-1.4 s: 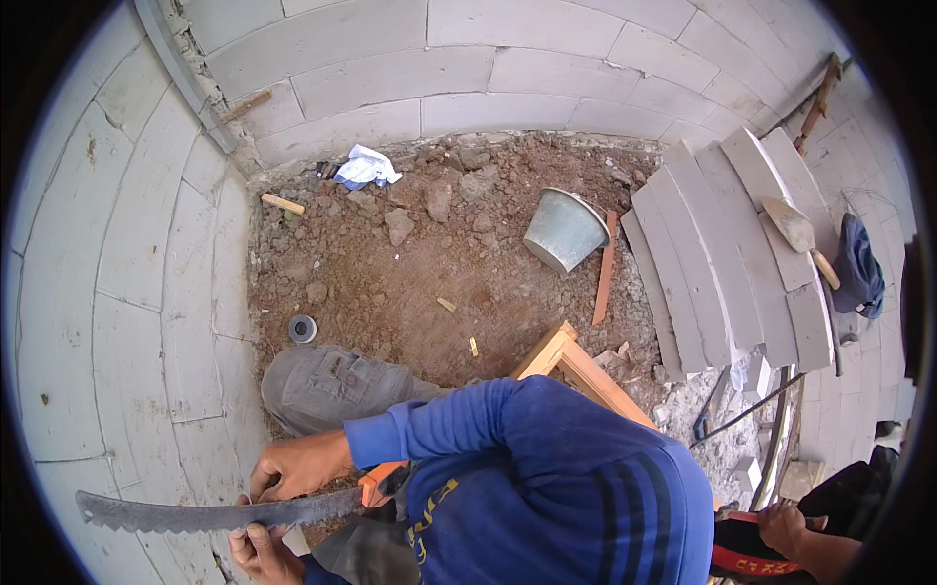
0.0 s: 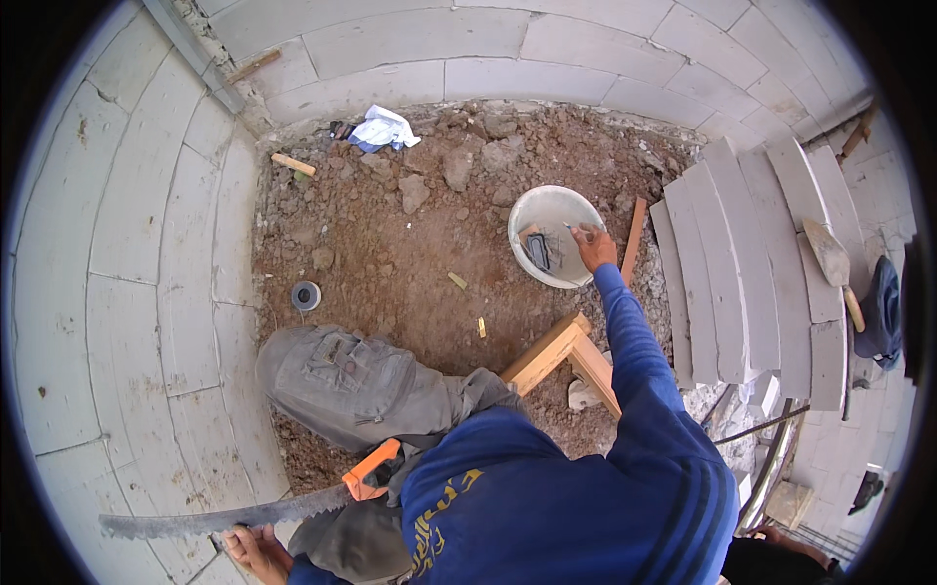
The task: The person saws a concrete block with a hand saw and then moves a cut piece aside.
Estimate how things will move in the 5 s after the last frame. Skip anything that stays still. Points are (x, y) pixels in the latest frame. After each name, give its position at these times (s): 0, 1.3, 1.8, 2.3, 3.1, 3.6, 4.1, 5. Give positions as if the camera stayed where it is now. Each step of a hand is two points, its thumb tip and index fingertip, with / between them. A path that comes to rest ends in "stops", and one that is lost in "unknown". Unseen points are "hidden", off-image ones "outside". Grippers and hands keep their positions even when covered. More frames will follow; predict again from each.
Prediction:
hand saw with orange handle: (286, 509) (131, 496) (136, 499) (145, 500) (168, 507) (151, 494) (135, 502) (88, 517)
grey plastic bucket: (556, 237) (472, 328) stops
right hand: (577, 224)/(588, 222) (222, 505)/(221, 482) (220, 508)/(215, 483) (232, 515)/(222, 490) (271, 536)/(261, 508) (251, 521)/(244, 498) (216, 518)/(210, 499) (150, 520)/(149, 505)

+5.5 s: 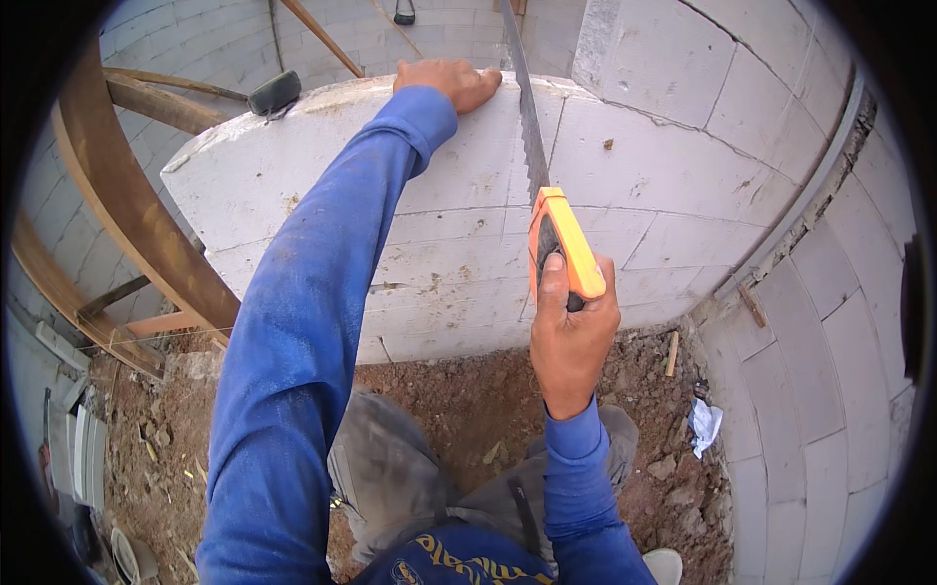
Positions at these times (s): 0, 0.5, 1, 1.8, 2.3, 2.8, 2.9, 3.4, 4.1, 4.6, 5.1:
hand saw with orange handle: (537, 168) (539, 180) (541, 192) (533, 297) (533, 292) (529, 296) (530, 272) (562, 267) (557, 190) (536, 226) (535, 238)
left hand: (489, 73)/(460, 86) (492, 74)/(464, 86) (494, 75)/(464, 85) (492, 72)/(460, 84) (488, 71)/(454, 80) (491, 73)/(458, 85) (489, 71)/(457, 84) (511, 75)/(477, 78) (513, 75)/(480, 85) (493, 75)/(461, 86) (492, 74)/(457, 83)
right hand: (548, 287)/(563, 286) (552, 299)/(562, 301) (552, 317)/(561, 326) (528, 447)/(538, 447) (528, 433)/(540, 438) (525, 435)/(536, 440) (528, 410)/(539, 414) (548, 426)/(555, 431) (574, 299)/(573, 315) (540, 343)/(551, 352) (541, 357)/(550, 368)

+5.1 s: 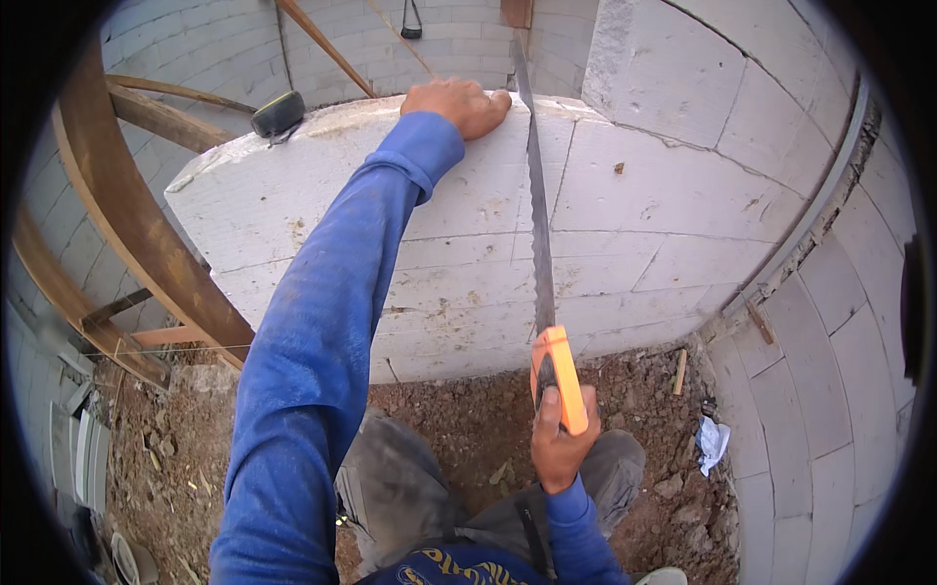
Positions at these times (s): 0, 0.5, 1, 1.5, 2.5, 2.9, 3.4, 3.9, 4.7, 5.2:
hand saw with orange handle: (543, 266) (549, 283) (538, 300) (546, 324) (545, 323) (548, 278) (545, 275) (542, 240) (548, 292) (547, 313)
right hand: (547, 386)/(556, 396) (550, 399)/(558, 405) (539, 414)/(548, 420) (539, 446)/(547, 448) (539, 475)/(551, 478) (550, 405)/(563, 415) (550, 395)/(562, 405) (554, 347)/(568, 359) (552, 412)/(561, 421) (548, 445)/(556, 452)

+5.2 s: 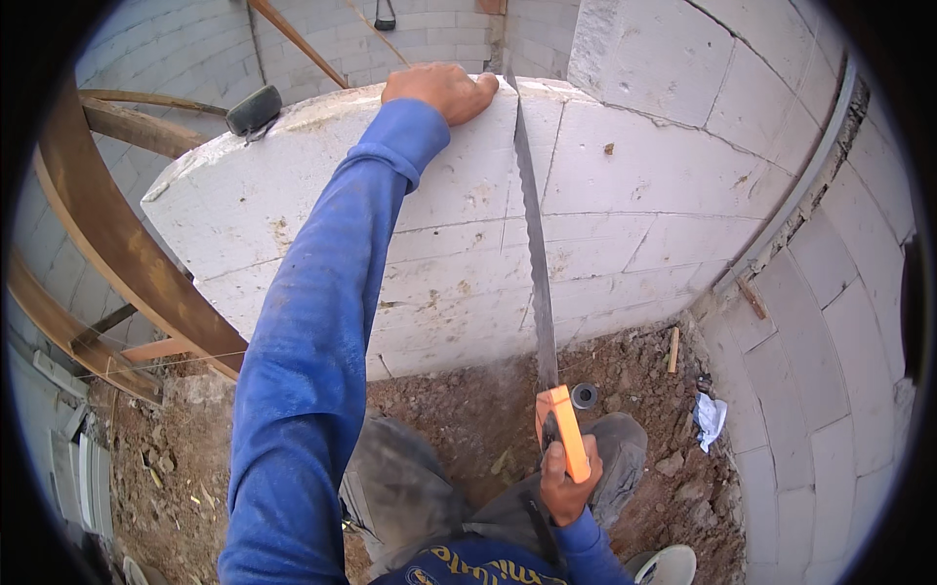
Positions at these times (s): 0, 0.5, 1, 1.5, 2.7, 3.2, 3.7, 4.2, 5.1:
hand saw with orange handle: (542, 300) (534, 296) (533, 300) (527, 303) (527, 220) (522, 255) (527, 255) (528, 289) (554, 292)
left hand: (485, 80)/(451, 91) (484, 80)/(450, 91) (486, 79)/(450, 89) (485, 78)/(449, 89) (484, 83)/(447, 91) (480, 84)/(448, 94) (482, 83)/(445, 92) (487, 83)/(450, 89) (535, 100)/(467, 95)
right hand: (552, 433)/(560, 439) (538, 434)/(550, 442) (537, 438)/(545, 446) (524, 449)/(535, 456) (541, 323)/(551, 342) (526, 357)/(537, 375) (534, 359)/(544, 376) (534, 409)/(544, 420) (578, 432)/(601, 411)

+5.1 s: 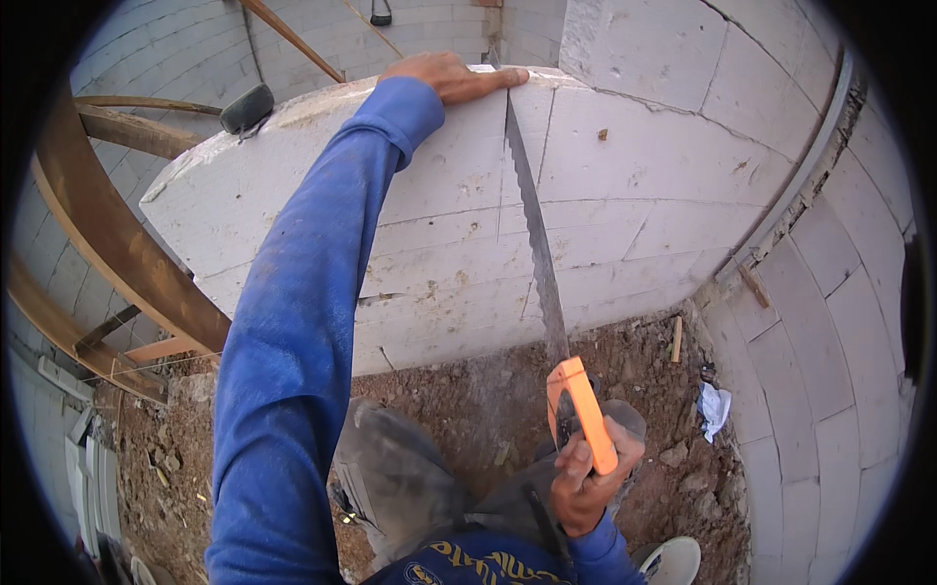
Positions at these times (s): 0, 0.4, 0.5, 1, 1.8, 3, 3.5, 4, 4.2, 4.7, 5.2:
hand saw with orange handle: (546, 278) (549, 310) (546, 304) (543, 317) (523, 184) (542, 284) (547, 228) (513, 218) (518, 210) (508, 223) (523, 209)
black and yellow tape measure: (246, 110) (246, 110) (246, 110) (246, 110) (246, 110) (246, 110) (246, 110) (246, 110) (246, 110) (258, 110) (279, 112)
left hand: (522, 88)/(456, 87) (524, 86)/(463, 78) (522, 87)/(459, 79) (527, 82)/(461, 79) (522, 85)/(458, 79) (545, 88)/(490, 77) unknown
right hand: (573, 420)/(597, 398) (579, 459)/(600, 436) (582, 437)/(605, 413) (573, 452)/(602, 434) (566, 239)/(593, 225) (590, 425)/(603, 404) (568, 237)/(578, 229) (546, 250)/(544, 218) (557, 250)/(563, 229) (545, 262)/(535, 237) (550, 255)/(581, 230)

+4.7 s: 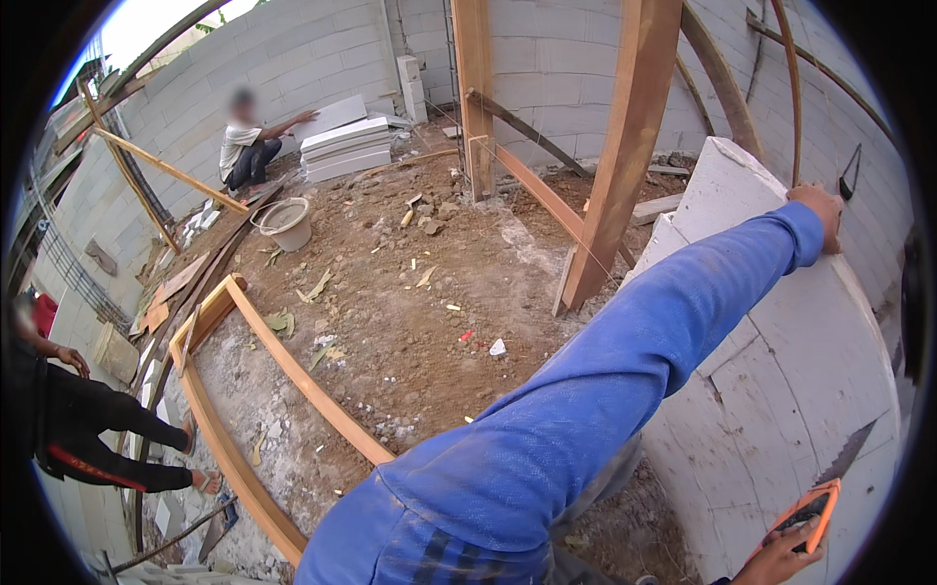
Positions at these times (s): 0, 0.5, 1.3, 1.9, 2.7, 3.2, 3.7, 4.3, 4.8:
hand saw with orange handle: (830, 475) (826, 473) (813, 477) (820, 463) (822, 462) (822, 462) (843, 475) (792, 509) (761, 515)
black and yellow tape measure: (838, 244) (864, 293) (644, 532) (724, 517) outside hidden hidden hidden hidden
left hand: (834, 248)/(828, 216) (858, 315)/(866, 282) (677, 518)/(678, 527) (744, 471)/(742, 497) (747, 493)/(750, 498) (747, 526)/(744, 534) (816, 464)/(812, 446) (881, 412)/(869, 355) (882, 412)/(867, 356)
right hand: (825, 513)/(820, 495) (809, 511)/(817, 519) (777, 518)/(788, 520) (723, 504)/(762, 521) outside outside (815, 529)/(828, 525) outside outside

